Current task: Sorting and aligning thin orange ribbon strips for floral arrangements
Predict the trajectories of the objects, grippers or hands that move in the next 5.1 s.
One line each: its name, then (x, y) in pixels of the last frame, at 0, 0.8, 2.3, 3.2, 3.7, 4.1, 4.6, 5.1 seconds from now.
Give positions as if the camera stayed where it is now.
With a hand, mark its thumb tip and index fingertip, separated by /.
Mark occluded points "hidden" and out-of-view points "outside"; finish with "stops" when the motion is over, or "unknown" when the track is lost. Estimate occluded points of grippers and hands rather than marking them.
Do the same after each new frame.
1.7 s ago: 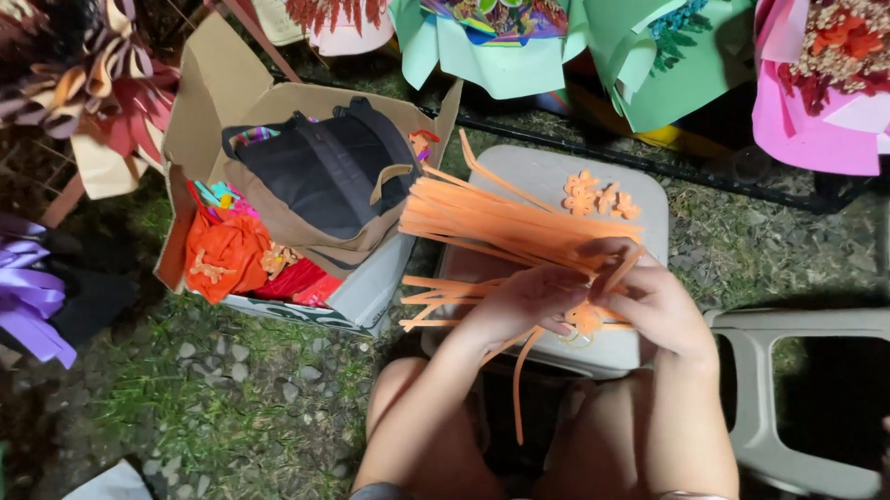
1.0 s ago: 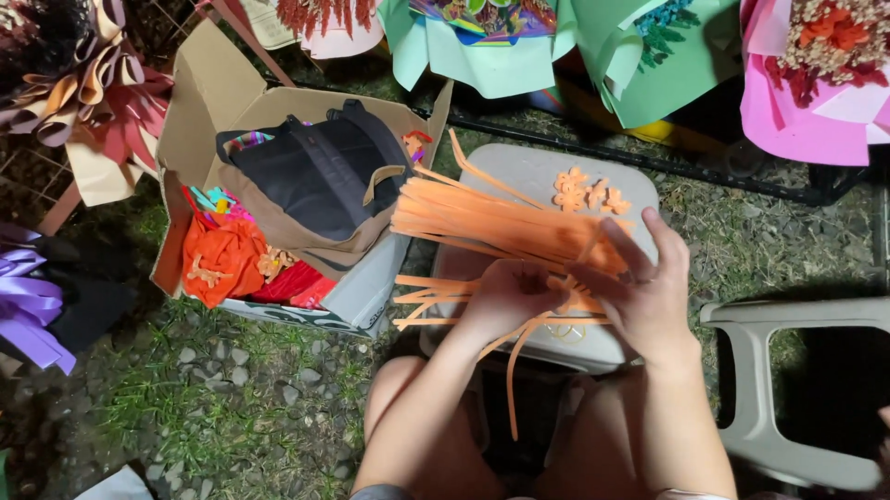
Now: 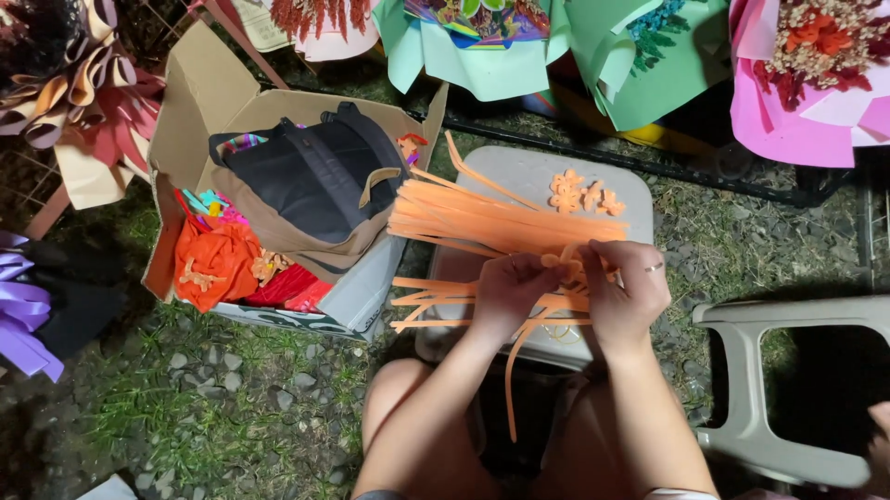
orange pipe cleaner flower: (565, 265) (541, 248) (565, 290) (561, 296) (566, 268) (559, 283) (555, 269) (566, 266)
left hand: (572, 264)/(566, 270) (542, 252)/(544, 245) (574, 293)/(564, 297) (563, 307)/(553, 302) (554, 283)/(549, 274) (557, 292)/(554, 296) (550, 273)/(537, 289) (565, 277)/(557, 283)
right hand: (591, 238)/(595, 243) (558, 257)/(560, 254) (560, 276)/(555, 266) (563, 303)/(571, 294) (572, 261)/(574, 272) (566, 281)/(571, 279) (570, 267)/(572, 277) (577, 265)/(583, 268)

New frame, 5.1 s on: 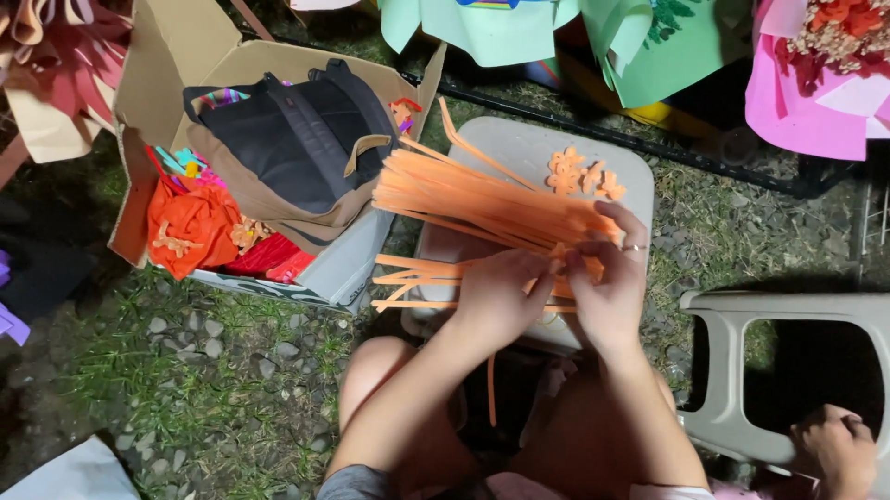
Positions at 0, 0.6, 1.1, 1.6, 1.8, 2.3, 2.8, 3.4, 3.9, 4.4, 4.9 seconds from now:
orange pipe cleaner flower: (560, 254) (551, 261) (551, 254) (551, 274) (552, 255) (549, 264) (557, 299) (558, 321) (553, 289) (548, 265) (555, 257)
left hand: (559, 267)/(550, 271) (545, 273)/(540, 272) (564, 264)/(553, 265) (552, 280)/(554, 252) (547, 263)/(550, 247) (551, 270)/(552, 259) (560, 308)/(560, 296) (570, 334)/(570, 331) (551, 293)/(557, 285) (546, 274)/(539, 253) (557, 259)/(558, 251)
right hand: (572, 254)/(578, 258) (588, 252)/(575, 243) (567, 260)/(572, 248) (561, 285)/(569, 275) (567, 265)/(569, 248) (566, 272)/(567, 262) (556, 302)/(567, 312) (556, 318)/(559, 324) (566, 286)/(631, 244) (587, 244)/(573, 232) (563, 255)/(568, 264)

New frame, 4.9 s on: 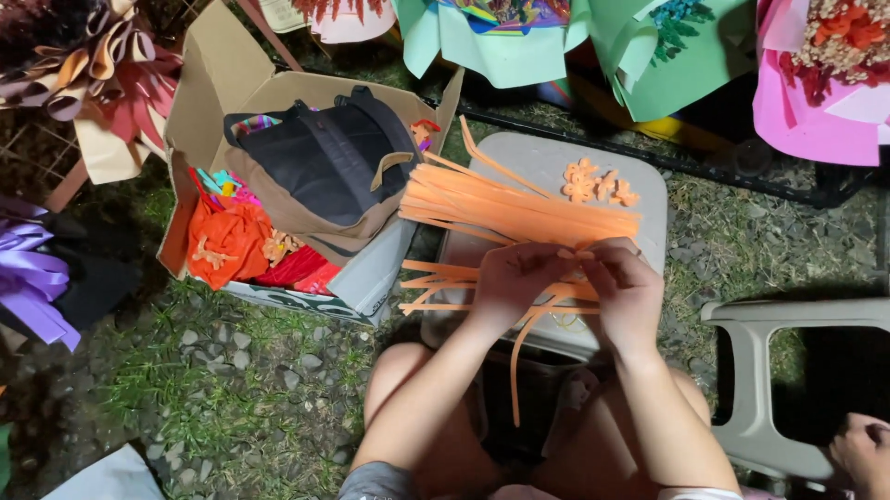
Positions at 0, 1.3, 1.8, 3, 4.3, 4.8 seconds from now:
orange pipe cleaner flower: (573, 257) (573, 300) (555, 278) (594, 209) (585, 188) (585, 188)
long orange pipe cleaner: hidden hidden hidden hidden (509, 237) (548, 247)
left hand: (575, 259)/(576, 251) (567, 309)/(559, 306) (553, 283)/(559, 282) (545, 239)/(549, 215) (565, 244)/(562, 229) (563, 254)/(577, 239)
right hand: (581, 255)/(586, 263) (590, 300)/(590, 297) (575, 268)/(572, 270) (608, 219)/(608, 220) (595, 254)/(585, 243) (582, 255)/(576, 254)

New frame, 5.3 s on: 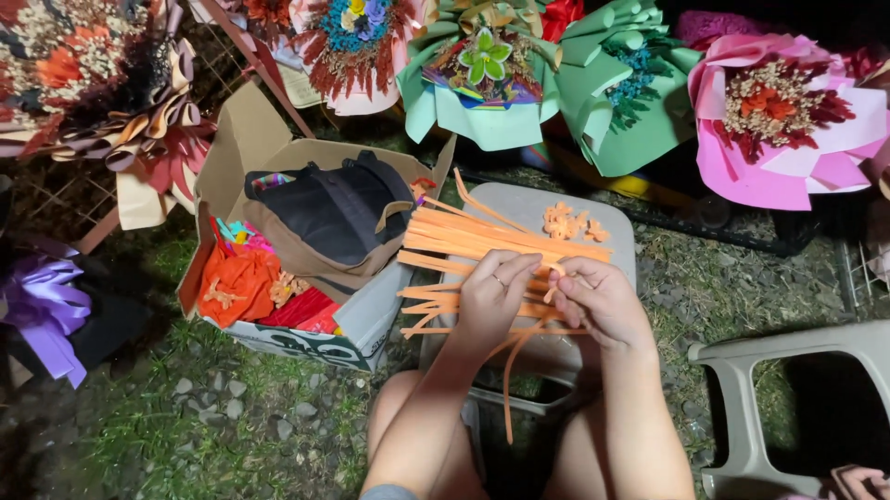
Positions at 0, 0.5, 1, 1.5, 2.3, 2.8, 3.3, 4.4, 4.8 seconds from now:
long orange pipe cleaner: (545, 271) (546, 266) (552, 267) (558, 285) (553, 287) (548, 286) (543, 270) (552, 315) (566, 299)
left hand: (529, 265)/(545, 258) (537, 263)/(544, 257) (561, 287)/(552, 258) (551, 287)/(555, 274) (558, 300)/(551, 295) (552, 289)/(550, 292) (534, 271)/(534, 278) (551, 329)/(559, 340) (557, 309)/(558, 297)
right hand: (559, 282)/(554, 279) (560, 272)/(559, 270) (555, 263)/(555, 263) (558, 291)/(564, 292) (555, 280)/(554, 294) (552, 275)/(550, 287) (559, 262)/(557, 282) (570, 334)/(564, 336) (560, 316)/(553, 272)

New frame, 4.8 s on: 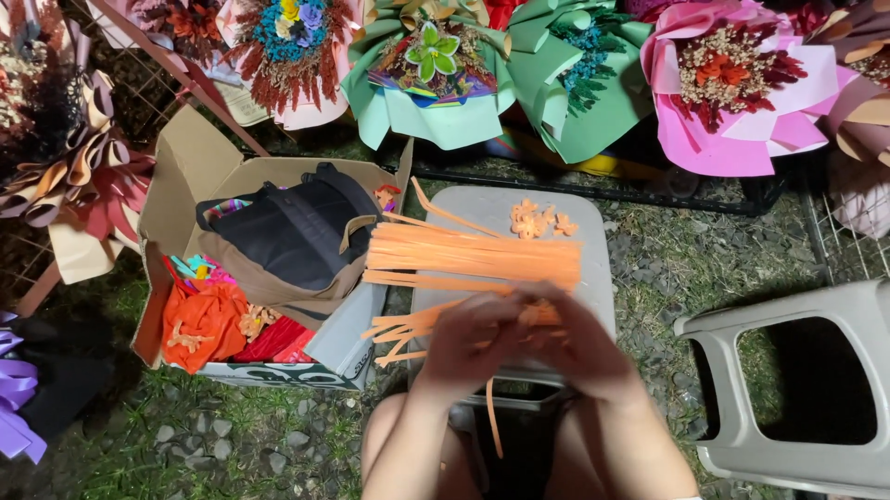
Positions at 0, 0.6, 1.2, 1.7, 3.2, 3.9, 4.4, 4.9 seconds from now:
long orange pipe cleaner: (531, 314) (493, 347) (497, 303) (503, 291) (514, 280) (515, 281) (501, 278) (511, 299)
left hand: (522, 327)/(520, 316) (486, 347)/(489, 345) (492, 305)/(497, 300) (505, 297)/(501, 282) (496, 285)/(501, 279) (506, 288)/(513, 282) (499, 282)/(501, 283) (523, 302)/(512, 296)
right hand: (528, 330)/(516, 283) (515, 331)/(505, 323) (515, 308)/(509, 309) (515, 293)/(514, 299) (534, 281)/(532, 282) (531, 288)/(522, 275) (518, 289)/(502, 273) (529, 296)/(524, 276)

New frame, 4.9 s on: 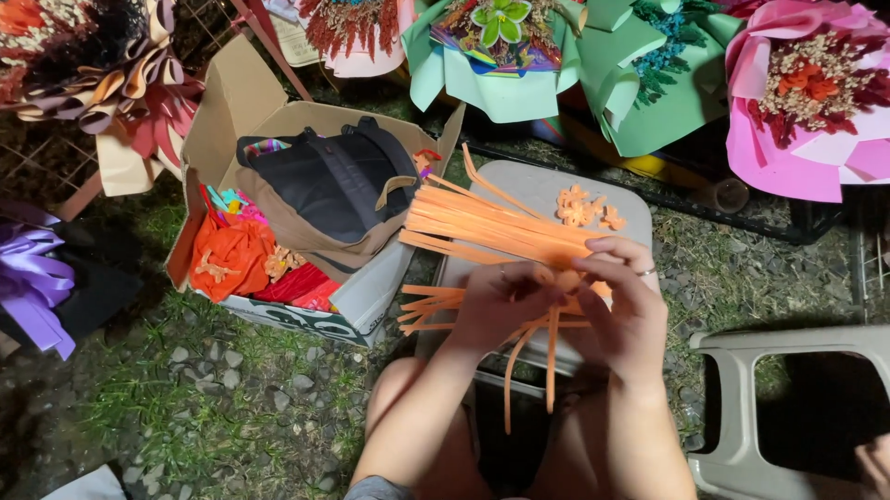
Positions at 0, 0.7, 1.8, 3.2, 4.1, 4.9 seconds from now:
long orange pipe cleaner: (559, 282) (558, 306) (553, 301) (582, 326) (571, 307) (569, 283)
left hand: (569, 287)/(559, 279) (564, 320)/(558, 325) (566, 311)/(557, 321) (579, 336)/(581, 346) (580, 306)/(563, 324) (575, 296)/(563, 265)
right hand: (579, 282)/(579, 260) (568, 302)/(575, 304) (568, 308)/(568, 298) (587, 321)/(592, 318) (581, 301)/(587, 308) (585, 295)/(578, 294)

